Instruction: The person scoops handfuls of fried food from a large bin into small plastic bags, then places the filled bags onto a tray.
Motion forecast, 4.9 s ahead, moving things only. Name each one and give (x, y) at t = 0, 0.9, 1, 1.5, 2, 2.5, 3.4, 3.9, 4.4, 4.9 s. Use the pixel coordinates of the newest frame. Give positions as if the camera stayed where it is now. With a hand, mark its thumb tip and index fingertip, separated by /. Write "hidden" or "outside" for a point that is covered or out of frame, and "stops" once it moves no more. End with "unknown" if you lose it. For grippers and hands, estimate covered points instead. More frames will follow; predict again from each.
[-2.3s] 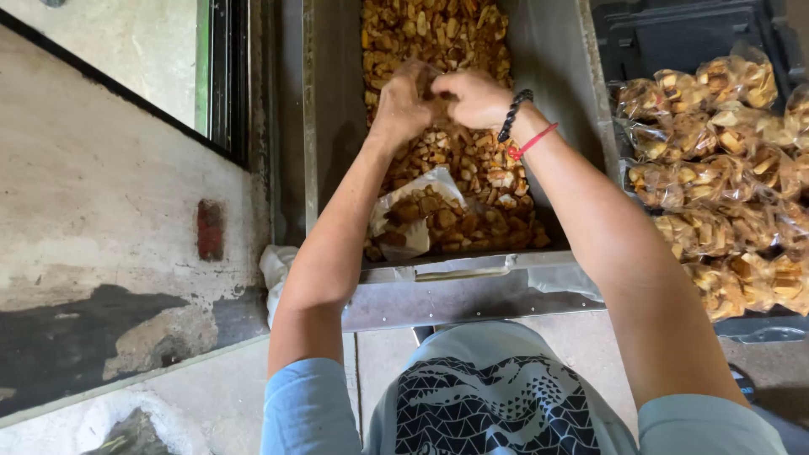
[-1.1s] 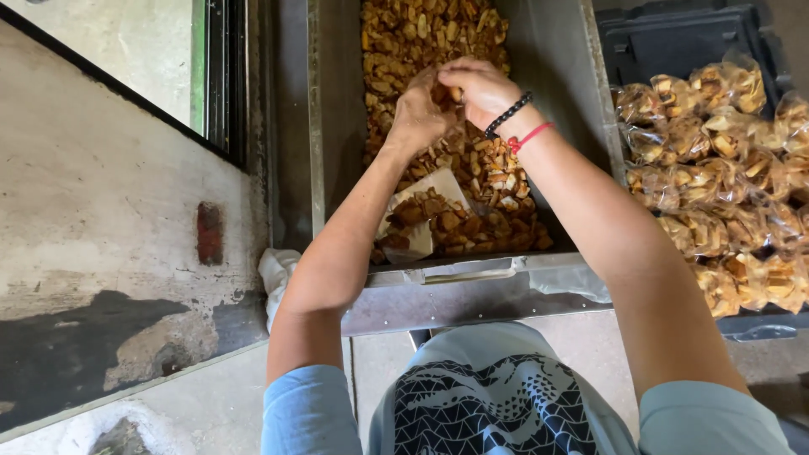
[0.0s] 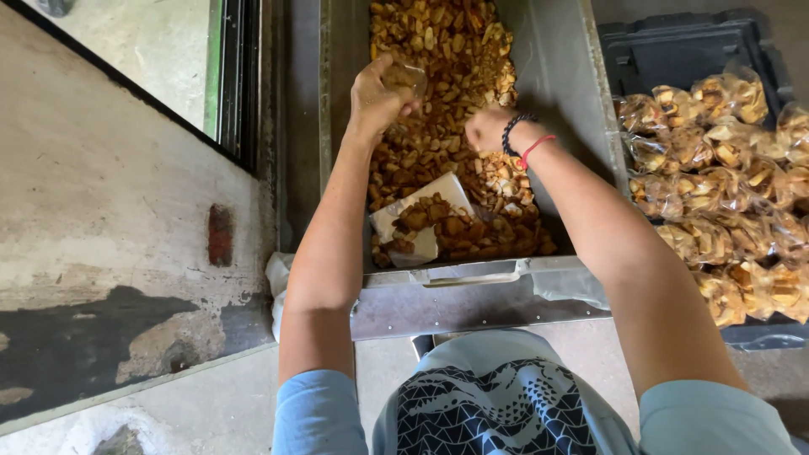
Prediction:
clear plastic snack bag: (406, 83) (479, 102) (470, 92) (460, 34) (409, 27) (413, 11) (447, 64) (572, 25) (802, 67) (781, 103)
left hand: (407, 92)/(391, 52) (437, 87)/(414, 38) (459, 116)/(441, 57) (476, 75)/(456, 25) (441, 58)/(399, 21) (443, 64)/(400, 11) (463, 103)/(447, 44) (455, 109)/(449, 61) (420, 136)/(420, 96) (405, 130)/(405, 94)
right hand: (479, 143)/(475, 146) (496, 46)/(497, 61) (506, 43)/(504, 57) outside (484, 149)/(472, 125) (506, 98)/(485, 86) (467, 11)/outside (630, 1)/(617, 8) outside (789, 107)/(774, 102)

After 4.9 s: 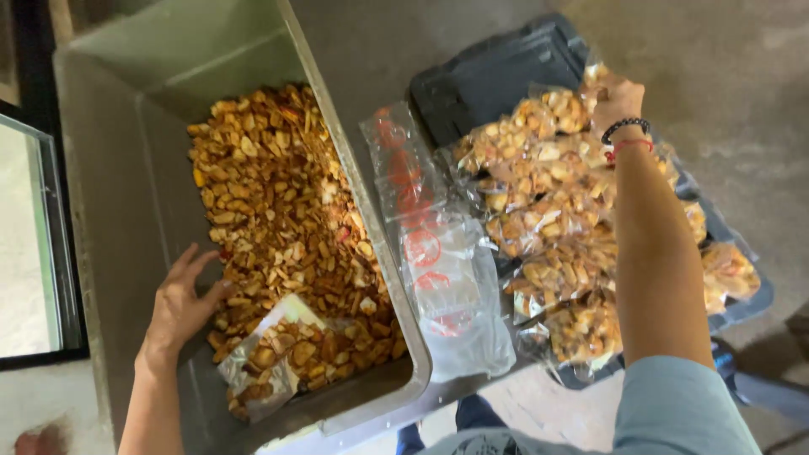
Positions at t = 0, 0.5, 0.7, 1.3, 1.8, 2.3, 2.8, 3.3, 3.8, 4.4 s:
clear plastic snack bag: (597, 86) (633, 69) (591, 94) (492, 260) stops
clear plastic snack bag: hidden hidden hidden hidden hidden (318, 297) (267, 309) (234, 206) (285, 289) (215, 227)
left hand: (228, 282)/(213, 248) (224, 282)/(210, 248) (226, 279)/(211, 247) (324, 290)/(318, 256) (333, 274)/(322, 251) (310, 295)/(305, 279) (264, 274)/(268, 257) (192, 241)/(199, 211) (241, 273)/(232, 254) (189, 247)/(201, 244)
right hand: (608, 86)/(593, 84) (658, 61)/(652, 59) (601, 105)/(592, 104) (419, 88)/(413, 70) (280, 257)/(274, 238) (302, 262)/(301, 247) (287, 291)/(291, 269) (248, 204)/(247, 211) (280, 258)/(286, 242) (242, 202)/(245, 162)

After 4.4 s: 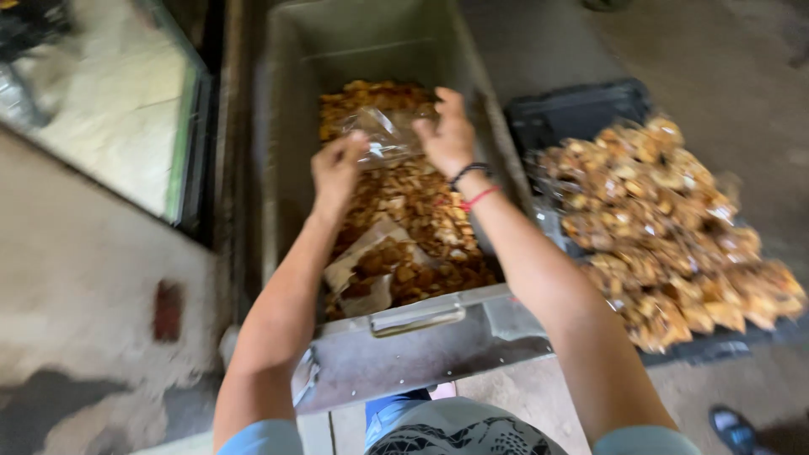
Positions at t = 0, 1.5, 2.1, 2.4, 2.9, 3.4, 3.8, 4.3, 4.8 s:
clear plastic snack bag: (386, 134) (339, 144) (305, 107) (326, 101) (332, 137) (342, 137) (362, 141) (382, 188) (387, 177)
handful of fried food pieces: hidden hidden hidden hidden hidden hidden (410, 125) (395, 167) (398, 163)
left hand: (362, 141)/(366, 145) (326, 159)/(322, 141) (303, 136)/(285, 108) (315, 131)/(305, 105) (314, 150)/(315, 131) (333, 152)/(335, 143) (350, 166)/(349, 151) (397, 196)/(390, 180) (397, 182)/(397, 161)
right hand: (416, 121)/(432, 94) (417, 201)/(416, 185) (412, 138)/(428, 103) (367, 159)/(375, 124) (364, 186)/(365, 160) (399, 206)/(404, 194) (402, 140)/(394, 132) (385, 177)/(378, 154) (391, 173)/(388, 157)

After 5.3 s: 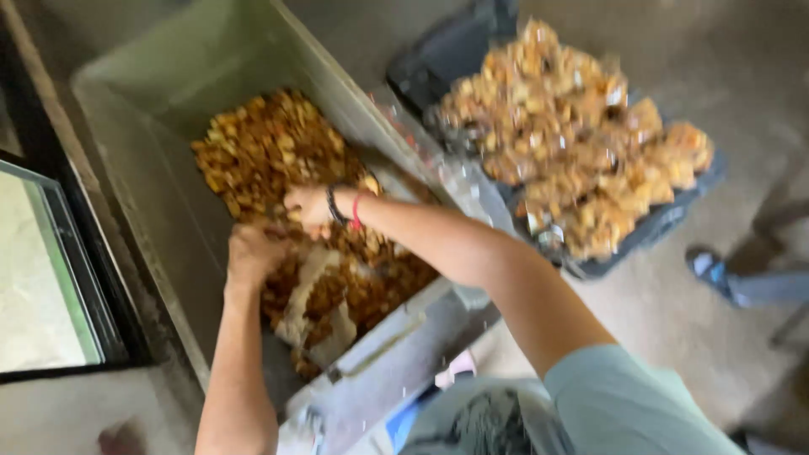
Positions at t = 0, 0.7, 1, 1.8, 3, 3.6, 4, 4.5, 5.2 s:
clear plastic snack bag: (276, 235) (292, 235) (297, 230) (290, 214) (300, 198) (242, 171) (244, 163) (221, 177) (294, 163)
left hand: (288, 248)/(279, 235) (301, 233)/(296, 226) (297, 231)/(285, 235) (284, 223)/(282, 198) (271, 200)/(251, 183) (284, 203)/(262, 184) (283, 197)/(236, 170) (260, 210)/(215, 188) (305, 206)/(270, 170)
right hand: (308, 235)/(287, 214) (306, 223)/(297, 215) (322, 206)/(311, 191) (322, 207)/(315, 197) (299, 176)/(308, 176) (374, 218)/(351, 208) (414, 240)/(405, 240) (387, 248)/(382, 242) (320, 114)/(322, 101)

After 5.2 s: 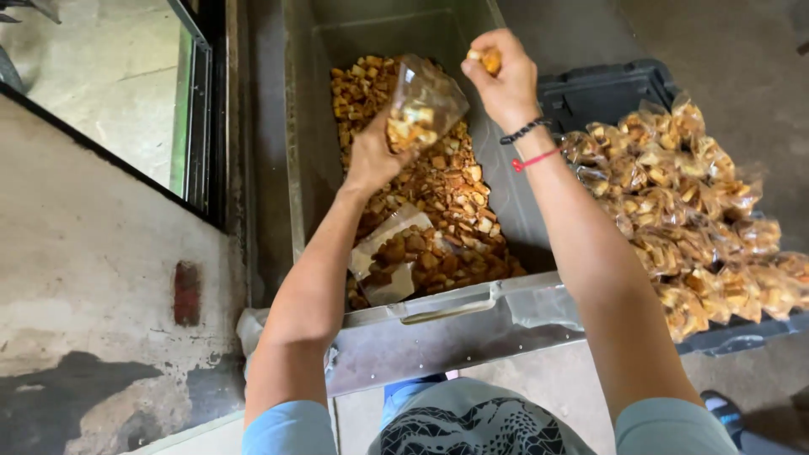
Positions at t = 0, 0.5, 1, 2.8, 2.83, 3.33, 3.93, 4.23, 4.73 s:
clear plastic snack bag: (421, 107) (424, 122) (420, 125) (542, 105) (540, 107) (541, 119) (554, 121) stops
clear plastic snack bag: hidden hidden hidden hidden hidden hidden hidden (383, 230) (384, 162)
left hand: (414, 151)/(399, 106) (428, 170)/(415, 125) (427, 158)/(418, 123) (394, 150)/(393, 121) (394, 151)/(393, 122) (394, 161)/(389, 128) (392, 209)/(392, 205) (393, 226)/(391, 215) (387, 150)/(388, 144)
right hand: (466, 70)/(475, 57) (425, 86)/(421, 69) (435, 91)/(436, 96) (565, 83)/(563, 84) (558, 88)/(557, 90) (548, 103)/(548, 104) (369, 114)/(363, 99) (401, 180)/(392, 150) (399, 187)/(401, 186)

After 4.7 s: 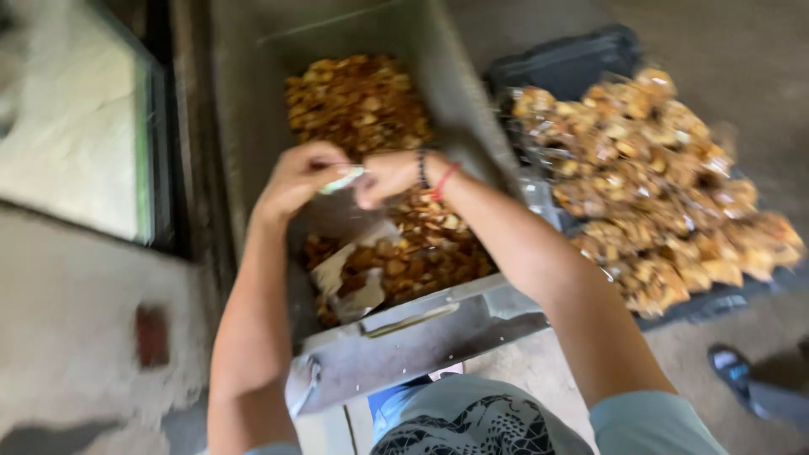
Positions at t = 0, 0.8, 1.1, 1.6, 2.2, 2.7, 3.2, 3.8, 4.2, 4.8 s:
clear plastic snack bag: (344, 183) (370, 269) (379, 271) (350, 104) (342, 123) (319, 114) (305, 125) (290, 125) (295, 126) (325, 165)
left hand: (343, 172)/(344, 166) (374, 252)/(383, 243) (381, 237)/(390, 233) (323, 156)/(316, 132) (315, 145)/(322, 150) (303, 137)/(297, 132) (288, 153)/(281, 148) (276, 155)/(279, 136) (285, 166)/(294, 152) (328, 179)/(318, 165)
right hand: (363, 205)/(367, 203) (372, 123)/(374, 121) (366, 188)/(356, 165) (356, 101)/(343, 99) (360, 115)/(371, 82) (347, 105)/(356, 103) (322, 181)/(322, 173) (311, 165)/(315, 152) (322, 189)/(325, 177) (343, 146)/(329, 129)

